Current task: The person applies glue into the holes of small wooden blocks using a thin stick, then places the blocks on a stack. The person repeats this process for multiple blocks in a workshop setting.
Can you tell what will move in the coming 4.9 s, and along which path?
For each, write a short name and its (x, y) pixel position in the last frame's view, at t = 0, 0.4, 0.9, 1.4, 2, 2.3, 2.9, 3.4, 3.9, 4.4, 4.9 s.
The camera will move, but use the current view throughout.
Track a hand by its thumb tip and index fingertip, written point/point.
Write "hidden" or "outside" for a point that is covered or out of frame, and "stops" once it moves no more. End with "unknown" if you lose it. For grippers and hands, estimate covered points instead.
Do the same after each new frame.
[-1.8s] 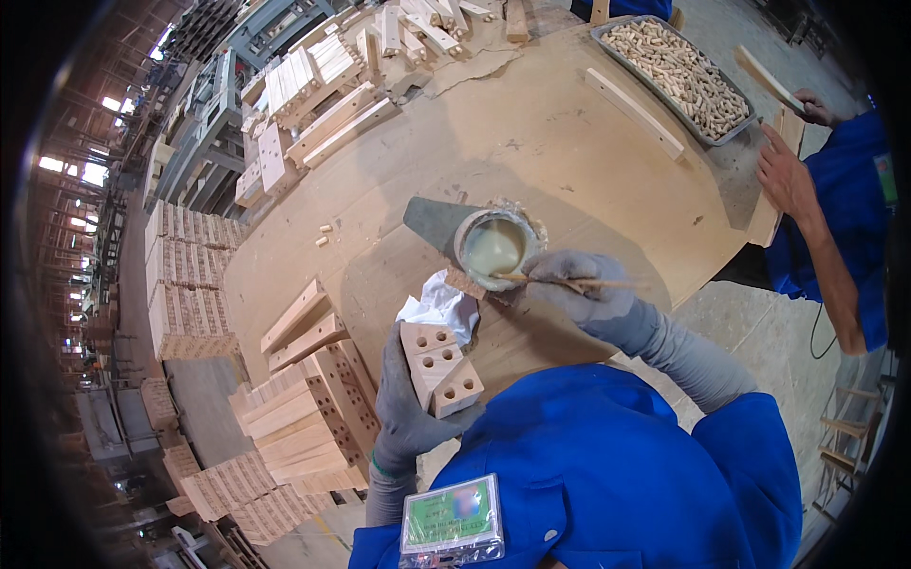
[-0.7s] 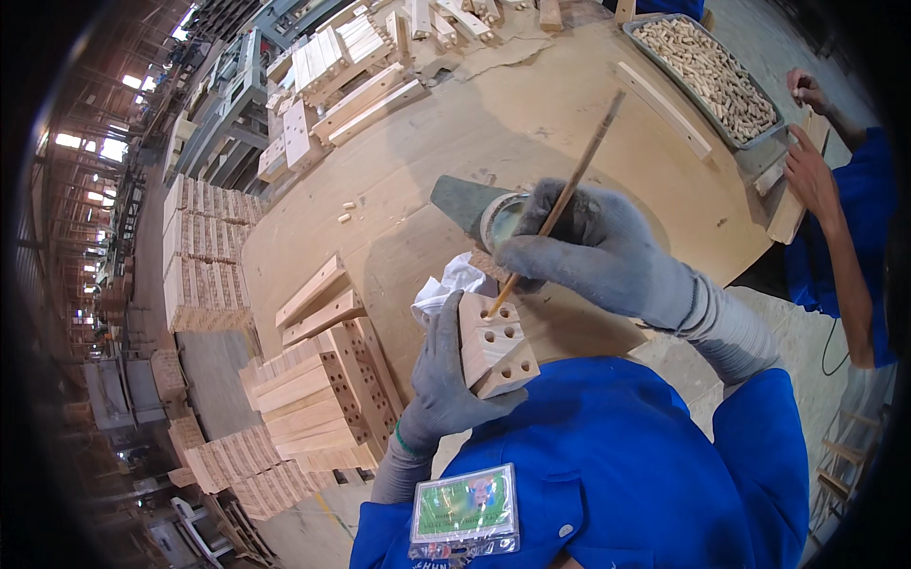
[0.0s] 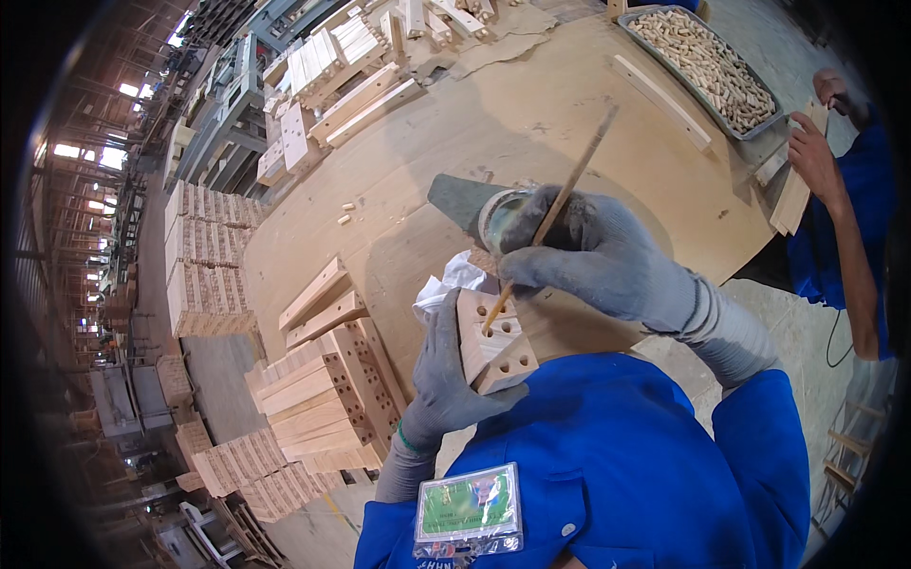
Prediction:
thin wooden glue stick: (552, 216) (555, 214) (614, 209) (610, 328) (579, 250) (571, 227) (609, 202) (606, 327) (585, 268) (572, 237) (582, 222)
bundle of drilled wooden blocks: (492, 343) (489, 342) (477, 337) (468, 339) (487, 339) (492, 343) (475, 339) (463, 336) (481, 330) stops
left hand: (520, 385)/(461, 292) (520, 386)/(458, 293) (509, 377)/(446, 289) (492, 374)/(427, 292) (515, 381)/(445, 291) (521, 386)/(457, 293) (506, 373)/(451, 292) (503, 370)/(430, 292) (502, 365)/(443, 283) (513, 366)/(444, 284) (512, 367)/(441, 286)
right hand: (513, 271)/(513, 249) (508, 292)/(509, 264) (583, 222)/(587, 214) (589, 326)/(584, 310) (576, 241)/(582, 229) (527, 283)/(530, 268) (574, 219)/(579, 210) (575, 321)/(578, 306) (582, 275)/(588, 251) (530, 292)/(531, 276) (535, 262)/(531, 253)

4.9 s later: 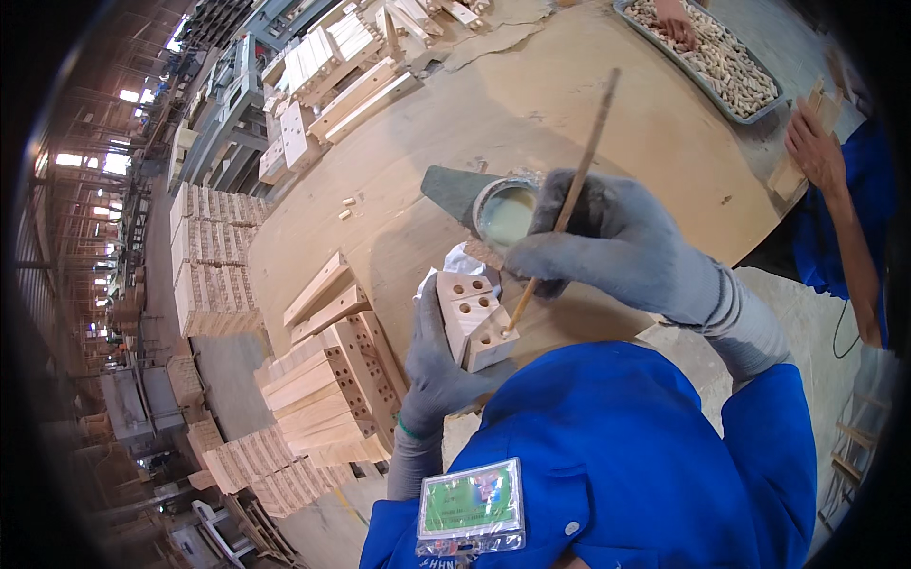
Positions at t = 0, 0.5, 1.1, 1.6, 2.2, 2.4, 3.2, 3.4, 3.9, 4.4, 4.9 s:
thin wooden glue stick: (568, 208) (535, 219) (605, 187) (627, 205) hidden hidden hidden hidden (416, 403) (431, 372) (406, 429)
bundle of drilled wooden blocks: (475, 321) (477, 322) (363, 318) (364, 319) (624, 202) (646, 151) (657, 102) stops
bundle of drilled wooden blocks: hidden hidden hidden hidden hidden hidden (319, 434) (319, 434) (319, 434) (336, 432) (331, 462)
left hand: (510, 358)/(437, 277) (507, 361)/(441, 275) (409, 332)/(344, 299) (268, 322)/(293, 288) (619, 116)/(581, 92) (576, 143)/(528, 93) (457, 338)/(387, 300) (450, 385)/(368, 348) (315, 436)/(283, 423) (356, 441)/(299, 414) (399, 447)/(346, 379)
right hand: (519, 250)/(518, 242) (497, 283)/(496, 265) (556, 200)/(576, 191) (596, 214)/(602, 213) (630, 218)/(600, 143) (634, 150)/(643, 120) (629, 87)/(639, 42) (519, 214)/(490, 142) (405, 422)/(372, 347) (434, 410)/(402, 347) (411, 468)/(373, 391)

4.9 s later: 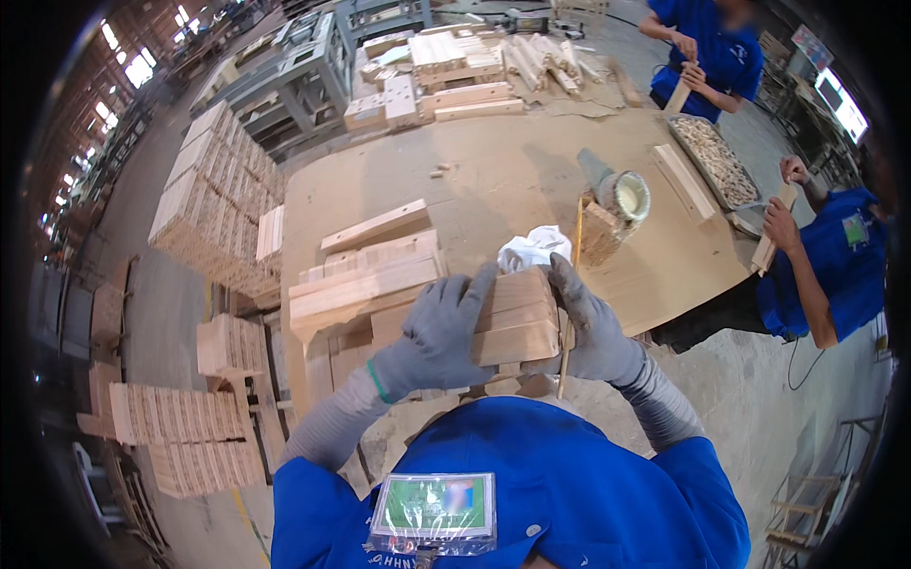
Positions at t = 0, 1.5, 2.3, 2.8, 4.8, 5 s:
thin wooden glue stick: (571, 296) (678, 242) (671, 206) (667, 226) (687, 159) (685, 159)
bundle of drilled wooden blocks: (484, 321) (572, 238) (618, 240) (610, 242) (629, 247) (629, 247)
left hand: (491, 367)/(482, 262) (574, 315)/(517, 240) (601, 313)/(563, 231) (594, 315)/(547, 234) (606, 318)/(565, 233) (607, 317)/(566, 234)
right hand: (531, 370)/(556, 250) (662, 241)/(666, 233) (670, 206)/(673, 205) (660, 233)/(657, 218) (675, 165)/(669, 179) (673, 158)/(665, 171)

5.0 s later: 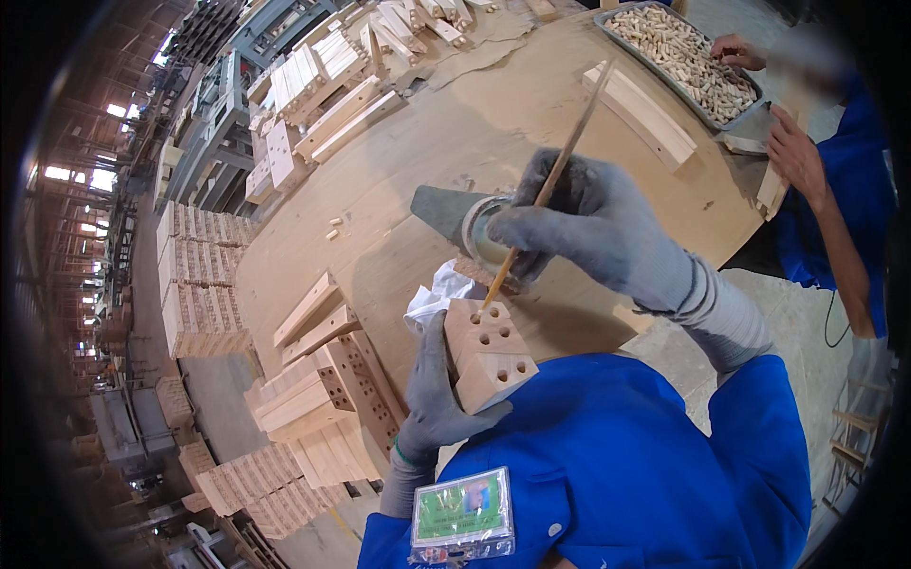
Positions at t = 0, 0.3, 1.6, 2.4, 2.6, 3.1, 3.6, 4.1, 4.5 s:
thin wooden glue stick: (549, 188) (532, 193) (561, 206) (551, 275) (573, 184) (530, 190) (549, 192) (533, 214) (552, 197)
bundle of drilled wooden blocks: (488, 354) (491, 353) (475, 348) (463, 344) (471, 341) (478, 343) (474, 344) stops
left hand: (507, 403)/(436, 313) (507, 404)/(439, 314) (502, 397)/(434, 309) (487, 393)/(428, 311) (497, 392)/(426, 307) stops
right hand: (499, 226)/(512, 227) (483, 242)/(505, 244) (531, 238)/(530, 216) (534, 298)/(542, 276) (538, 196)/(543, 201) (488, 244)/(505, 244) (503, 232)/(520, 234) (484, 276)/(489, 264) (501, 245)/(511, 237)

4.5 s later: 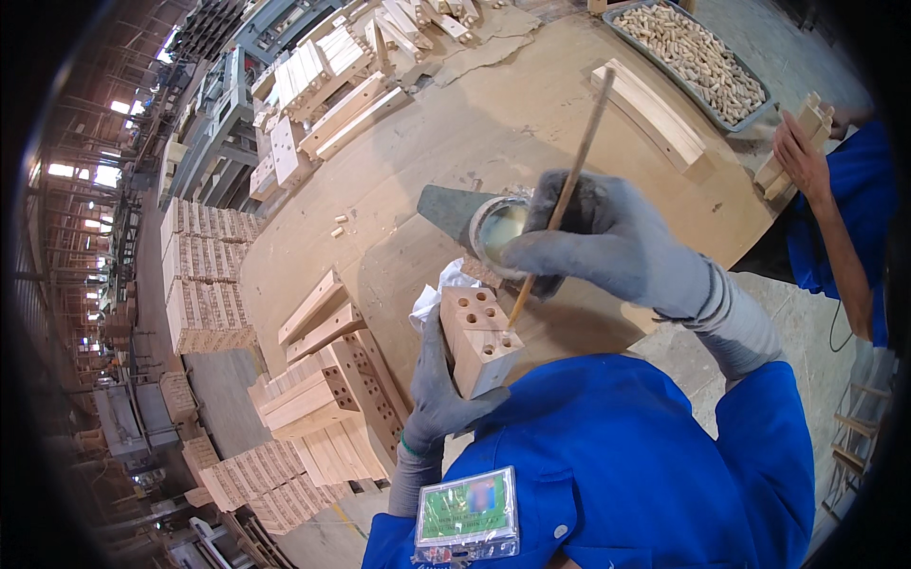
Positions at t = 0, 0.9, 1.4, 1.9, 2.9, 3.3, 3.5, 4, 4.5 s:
thin wooden glue stick: (564, 201) (606, 188) (482, 209) (450, 221) (599, 246) (618, 312) (614, 306) (609, 263) (568, 234)
bundle of drilled wooden blocks: (478, 340) (463, 339) (439, 295) (419, 267) (424, 347) (431, 350) (442, 354) (479, 356) (499, 362)
left hand: (504, 391)/(437, 304) (494, 385)/(418, 307) (489, 310)/(536, 279) (343, 237)/(367, 199) (462, 377)/(371, 322) (464, 382)/(382, 325) (475, 386)/(392, 324) (495, 398)/(425, 316) (508, 405)/(450, 314)
right hand: (511, 250)/(521, 241) (557, 237)/(539, 220) (448, 260)/(405, 235) (415, 292)/(392, 195) (571, 252)/(575, 239) (590, 311)/(592, 301) (585, 308)/(594, 297) (588, 275)/(599, 252) (524, 268)/(532, 254)

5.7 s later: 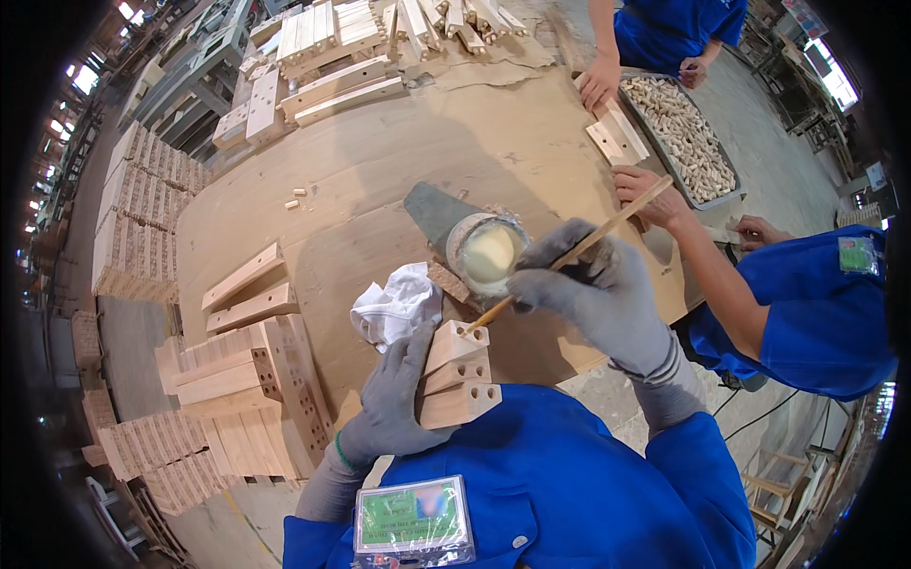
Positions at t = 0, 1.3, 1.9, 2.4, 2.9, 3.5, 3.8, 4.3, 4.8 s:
thin wooden glue stick: (572, 253) (565, 313) (578, 247) (560, 271) (571, 261) (552, 267) (549, 241) (560, 234) (563, 329)
bundle of drilled wooden blocks: (458, 374) (430, 370) (443, 360) (442, 366) (440, 369) (445, 369) (446, 375) (446, 374) (421, 363)
left hand: (453, 419)/(424, 317) (436, 417)/(391, 320) (444, 410)/(405, 309) (442, 415)/(398, 314) (441, 415)/(403, 318) (444, 413)/(410, 315) (447, 417)/(415, 319) (440, 415)/(409, 314) (433, 411)/(383, 318)
right hand: (522, 285)/(525, 263) (539, 324)/(542, 311) (553, 246)/(558, 238) (508, 316)/(509, 296) (527, 283)/(525, 278) (503, 315)/(505, 295) (509, 268)/(510, 259) (511, 281)/(513, 262) (530, 321)/(539, 303)

